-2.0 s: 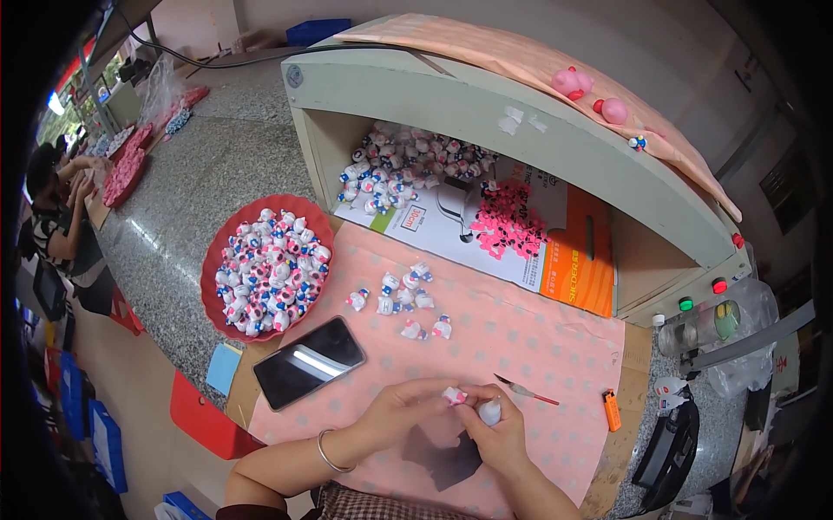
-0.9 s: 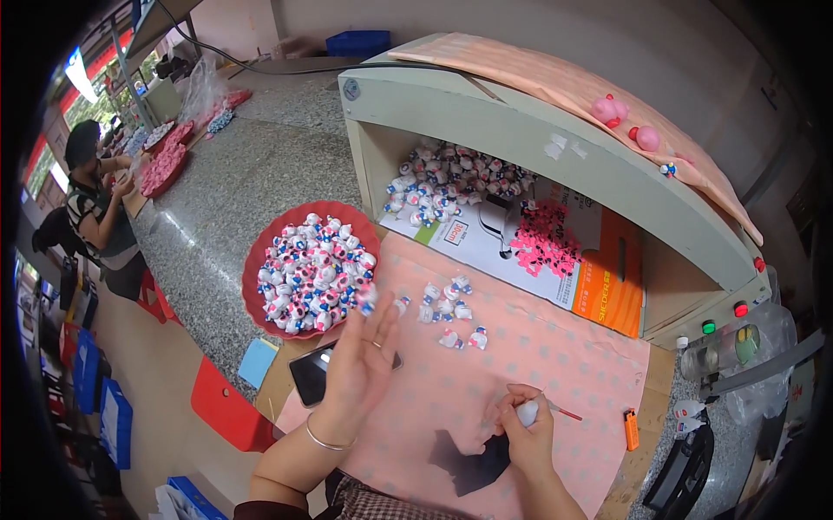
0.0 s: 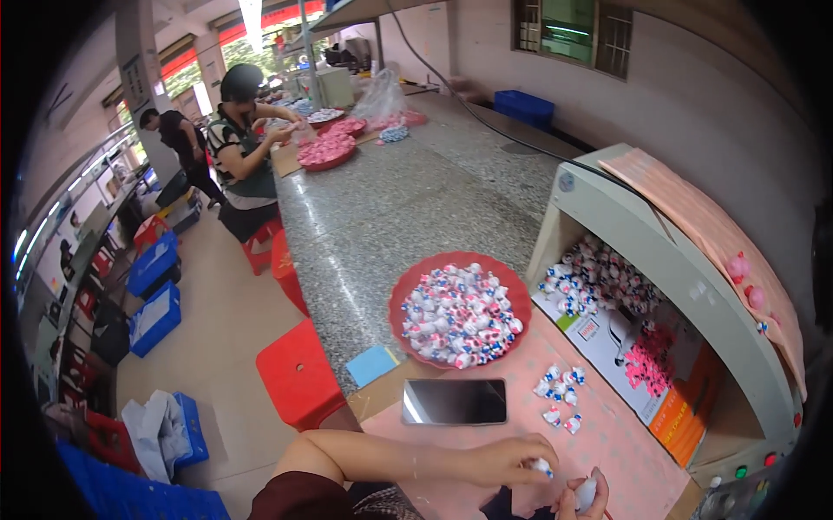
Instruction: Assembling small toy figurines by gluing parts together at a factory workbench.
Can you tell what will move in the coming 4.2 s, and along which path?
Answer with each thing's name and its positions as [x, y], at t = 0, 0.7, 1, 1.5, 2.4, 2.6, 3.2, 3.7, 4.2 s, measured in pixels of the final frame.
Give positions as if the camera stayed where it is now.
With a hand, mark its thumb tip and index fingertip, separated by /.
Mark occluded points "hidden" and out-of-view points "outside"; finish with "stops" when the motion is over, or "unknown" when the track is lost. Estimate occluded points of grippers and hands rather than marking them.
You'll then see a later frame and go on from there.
small white glue bottle: [586, 493] [623, 504] [640, 473] [645, 467] stops
white and blue cat figurine: [541, 467] [566, 481] [575, 466] [580, 453] stops
left hand: [542, 478]/[554, 464] [558, 479]/[573, 471] [597, 455]/[606, 446] [612, 440]/[620, 429] stops
right hand: [567, 494]/[594, 474] [612, 506]/[629, 491] [640, 478]/[643, 475] [643, 468]/[649, 464] [633, 469]/[643, 464] stops

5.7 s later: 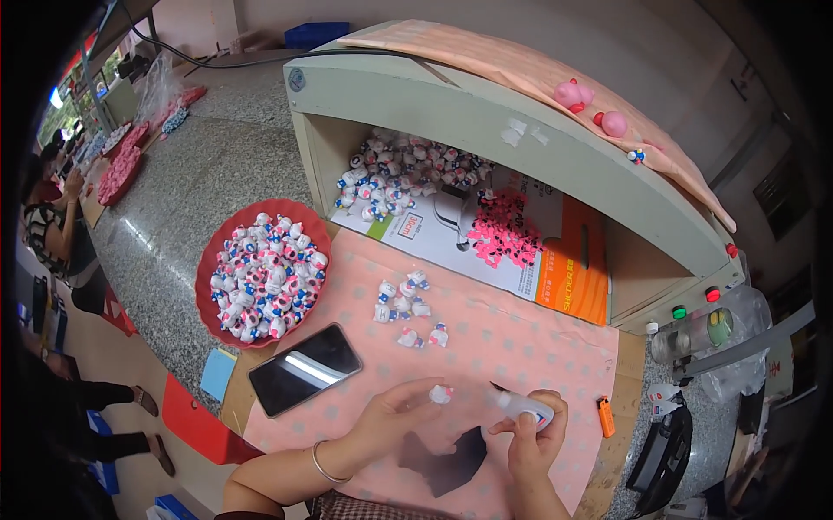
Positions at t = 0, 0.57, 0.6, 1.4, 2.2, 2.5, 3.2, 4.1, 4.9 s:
small white glue bottle: [527, 408] [493, 282] [493, 284] [500, 432] [505, 422] [498, 424] [500, 425] [491, 427] [504, 430]
white and blue cat figurine: [440, 394] [429, 401] [429, 400] [453, 432] [465, 414] [460, 413] [466, 408] [460, 413] [308, 328]
tiny pink and black plastic part: hidden hidden hidden [467, 424] [466, 419] [465, 418] [472, 412] [465, 417] [304, 319]
left hand: [436, 411]/[442, 383] [423, 418]/[430, 389] [423, 418]/[429, 389] [445, 445]/[459, 419] [459, 427]/[467, 404] [454, 426]/[464, 405] [459, 419]/[468, 400] [449, 421]/[461, 405] [291, 340]/[306, 314]
right hand: [526, 415]/[531, 405] [495, 287]/[501, 274] [492, 289]/[499, 275] [478, 427]/[479, 416] [473, 425]/[480, 422] [467, 422]/[474, 416] [470, 421]/[476, 409] [462, 424]/[468, 414] [479, 434]/[490, 408]

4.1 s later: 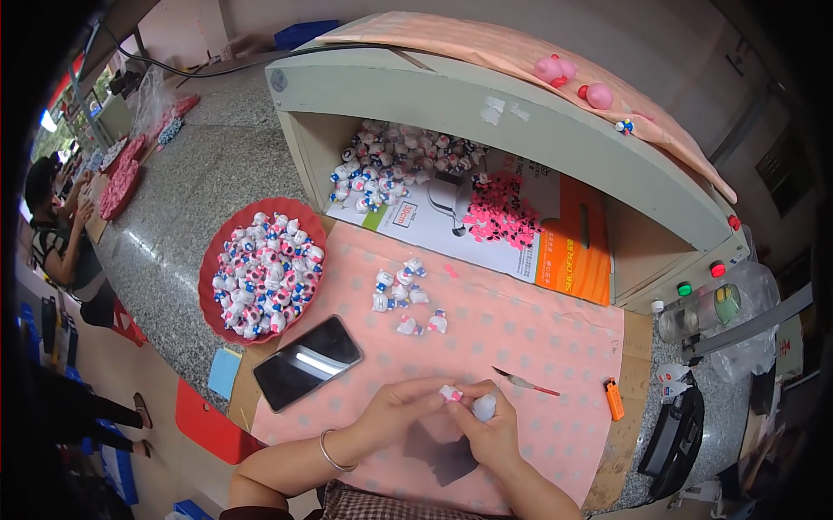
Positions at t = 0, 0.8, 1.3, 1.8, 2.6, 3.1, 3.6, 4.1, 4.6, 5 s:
white and blue cat figurine: [450, 393] [289, 306] hidden hidden hidden hidden hidden hidden hidden hidden
white and blue cat figurine: [409, 326] [409, 326] [401, 334] [445, 395] [438, 375] stops
tiny pink and black plastic part: [456, 396] [285, 298] hidden hidden hidden hidden hidden hidden hidden hidden
left hand: [438, 400]/[452, 384] [272, 319]/[288, 294] [374, 359]/[379, 331] [414, 423]/[431, 398] [413, 382]/[426, 357] [415, 387]/[426, 361] stops
right hand: [453, 404]/[459, 394] [469, 414]/[482, 387] [467, 424]/[477, 390] [492, 424]/[507, 397] [493, 407]/[501, 397] [484, 413]/[497, 402] [488, 415]/[504, 403] stops

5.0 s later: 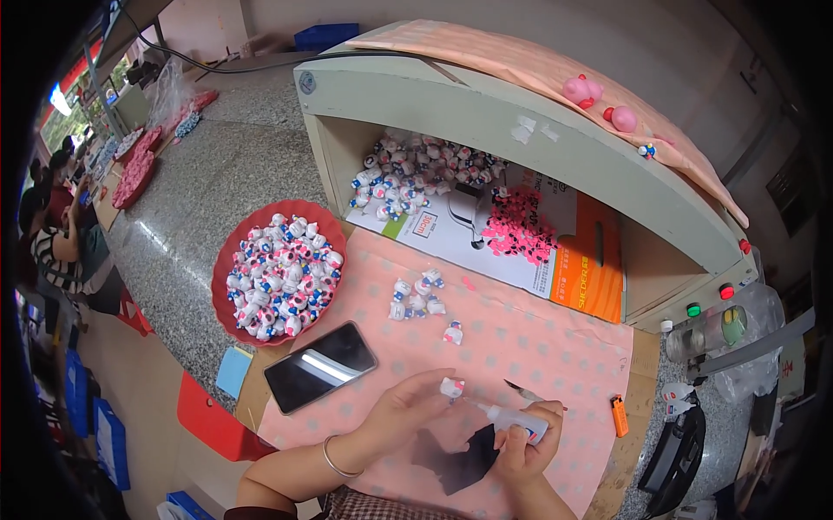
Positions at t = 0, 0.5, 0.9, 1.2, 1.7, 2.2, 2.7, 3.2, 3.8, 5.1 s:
small white glue bottle: [519, 422] [509, 424] [505, 427] [510, 428] [548, 401] [454, 286] [453, 410] [480, 515] [553, 420] [511, 419]
white and blue cat figurine: [452, 387] [452, 392] [452, 392] [448, 387] [451, 388] [446, 388] [444, 394] [460, 418] [429, 370] [460, 407]
tiny pink and black plastic part: [469, 282] [469, 282] [469, 282] [469, 282] [469, 282] [454, 332] [433, 401] [450, 400] [476, 396] [471, 416]
left hand: [444, 402]/[452, 372] [439, 412]/[448, 381] [440, 410]/[447, 381] [439, 409]/[444, 377] [440, 411]/[448, 378] [417, 417]/[426, 384] [380, 438]/[395, 403] [387, 498]/[408, 462] [412, 392]/[416, 361] [458, 427]/[469, 399]
right hand: [511, 429]/[522, 417] [502, 428]/[512, 419] [498, 431]/[513, 421] [501, 429]/[515, 419] [544, 408]/[553, 400] [449, 288]/[459, 279] [422, 410]/[426, 406] [447, 499]/[452, 495] [529, 415]/[530, 413] [478, 423]/[481, 416]

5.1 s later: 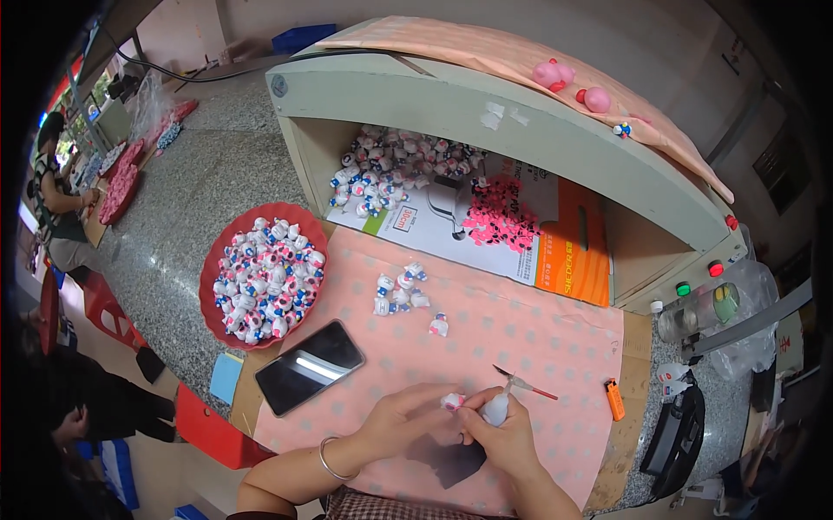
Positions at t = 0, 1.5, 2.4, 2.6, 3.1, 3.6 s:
small white glue bottle: [496, 408] [443, 454] [453, 447] [460, 436] [499, 419] [511, 418]
white and blue cat figurine: [452, 402] [435, 391] [296, 315] [279, 314] stops
white and blue cat figurine: [381, 305] [381, 305] [381, 305] [381, 305] [395, 328] [456, 401]
tiny pink and black plastic part: [454, 407] [373, 432] [234, 329] hidden hidden hidden
left hand: [443, 418]/[453, 390] [362, 433]/[382, 410] [219, 338]/[234, 332] [256, 336]/[280, 332] [370, 361]/[373, 333] [468, 432]/[479, 402]
right hand: [463, 414]/[465, 407] [409, 451]/[413, 437] [435, 455]/[445, 431] [446, 448]/[455, 423] [484, 429]/[498, 396] [499, 429]/[512, 392]

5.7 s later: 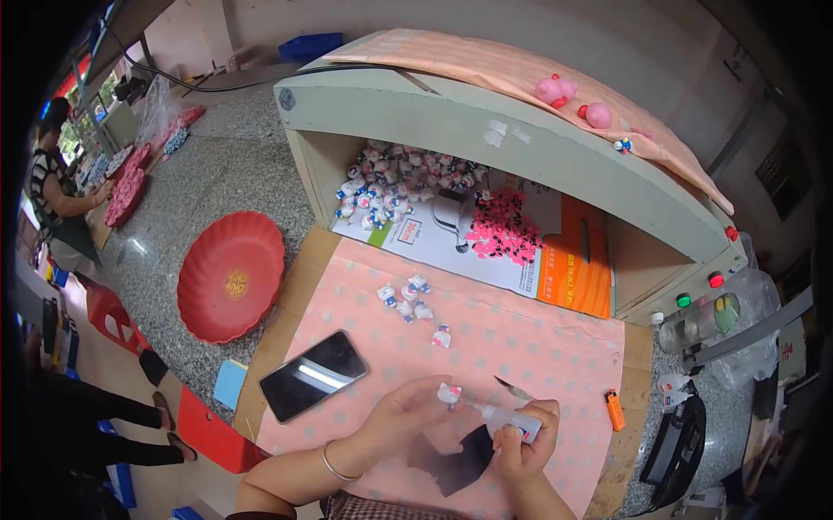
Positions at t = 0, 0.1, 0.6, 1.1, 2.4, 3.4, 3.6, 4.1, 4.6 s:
small white glue bottle: [513, 422] [513, 423] [510, 425] [505, 425] [498, 421] [489, 246] [500, 255] [518, 403] [490, 408]
white and blue cat figurine: [449, 394] [448, 394] [442, 389] [444, 390] [435, 390] [424, 386] [425, 387] [437, 397] [447, 400]
tiny pink and black plastic part: hidden hidden hidden hidden hidden hidden hidden [476, 396] [450, 406]
left hand: [441, 409]/[449, 382] [440, 409]/[449, 383] [435, 404]/[441, 376] [435, 407]/[443, 377] [431, 406]/[435, 378] [416, 406]/[424, 376] [415, 404]/[424, 375] [427, 414]/[434, 387] [436, 416]/[446, 390]
right hand: [507, 425]/[521, 416] [508, 425]/[520, 417] [502, 428]/[516, 418] [495, 428]/[511, 417] [490, 423]/[504, 415] [492, 251]/[497, 242] [500, 263]/[506, 254] [480, 406]/[484, 396] [456, 414]/[463, 409]

